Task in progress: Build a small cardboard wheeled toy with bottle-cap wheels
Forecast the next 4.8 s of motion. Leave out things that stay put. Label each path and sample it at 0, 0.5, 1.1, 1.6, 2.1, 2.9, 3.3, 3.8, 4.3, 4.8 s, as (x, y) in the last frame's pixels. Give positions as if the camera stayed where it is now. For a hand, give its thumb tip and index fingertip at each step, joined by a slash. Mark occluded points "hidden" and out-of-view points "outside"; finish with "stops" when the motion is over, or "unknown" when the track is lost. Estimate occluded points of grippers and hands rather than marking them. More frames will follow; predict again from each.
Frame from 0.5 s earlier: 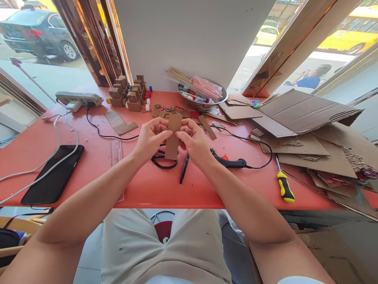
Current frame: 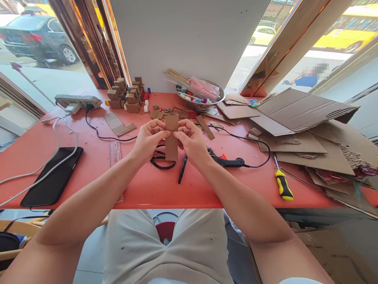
left hand: (173, 133)/(160, 129) (176, 132)/(171, 131) (172, 110)/(177, 140) (177, 127)/(177, 136) (178, 128)/(176, 132) (182, 130)/(170, 136) (184, 131)/(169, 135) (185, 132)/(170, 136) (180, 131)/(171, 133) (184, 134)/(173, 133)
right hand: (173, 132)/(177, 130) (172, 130)/(176, 129) (170, 130)/(172, 128) (165, 122)/(169, 130) (164, 127)/(171, 127) (163, 124)/(178, 140) (165, 125)/(179, 140) (167, 121)/(179, 140) (176, 119)/(175, 138) (173, 116)/(175, 136)

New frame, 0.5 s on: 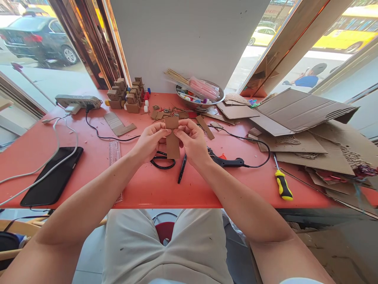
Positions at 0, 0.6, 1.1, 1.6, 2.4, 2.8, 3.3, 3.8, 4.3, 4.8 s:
rectangular cardboard strip: (172, 137) (172, 140) (170, 141) (166, 142) (167, 141) (167, 141) (169, 141) (169, 137) (170, 134) (167, 135)
left hand: (176, 131)/(171, 131) (171, 110)/(177, 139) (176, 126)/(177, 136) (177, 127)/(175, 132) (182, 130)/(170, 136) (184, 131)/(169, 135) (184, 131)/(169, 136) (180, 131)/(170, 133) (183, 134)/(173, 133) (187, 139)/(172, 134)
right hand: (172, 130)/(176, 128) (170, 129)/(171, 128) (165, 121)/(168, 130) (163, 127)/(171, 127) (163, 124)/(177, 140) (165, 125)/(178, 140) (167, 121)/(179, 140) (175, 118)/(175, 138) (173, 115)/(175, 136) (166, 126)/(178, 139)

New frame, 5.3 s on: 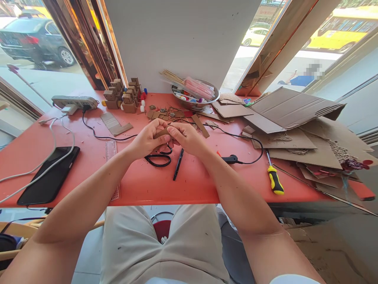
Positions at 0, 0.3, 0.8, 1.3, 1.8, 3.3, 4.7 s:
rectangular cardboard strip: (161, 133) (162, 133) (161, 134) (161, 134) (165, 122) (164, 126) (162, 123)
left hand: (180, 138)/(165, 130) (179, 139)/(165, 131) (182, 140)/(165, 132) (178, 140)/(163, 130) (165, 126)/(154, 119) (164, 129)/(160, 120) (173, 130)/(171, 118)
right hand: (160, 125)/(170, 138) (162, 126)/(171, 139) (160, 123)/(169, 139) (161, 122)/(171, 137) (163, 134)/(163, 136) (154, 136)/(155, 121) (157, 128)/(158, 132)

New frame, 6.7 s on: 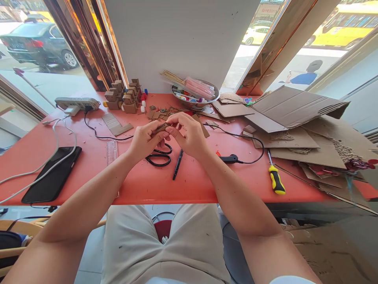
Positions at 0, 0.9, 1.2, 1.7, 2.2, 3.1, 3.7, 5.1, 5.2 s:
rectangular cardboard strip: (162, 128) (165, 132) (160, 134) (163, 131) (166, 128) (165, 131) (137, 111) (164, 135) (164, 135)
left hand: (175, 132)/(165, 134) (177, 139)/(163, 144) (180, 144)/(165, 145) (176, 140)/(165, 143) (174, 132)/(168, 143) (172, 127)/(157, 141) (135, 94)/(134, 120) (171, 128)/(158, 142) (171, 128)/(158, 143)
right hand: (161, 125)/(164, 129) (162, 132)/(175, 141) (159, 128)/(174, 141) (163, 122)/(170, 140) (166, 120)/(178, 135) (162, 123)/(168, 141) (152, 154)/(152, 152) (160, 125)/(169, 140) (161, 124)/(171, 140)

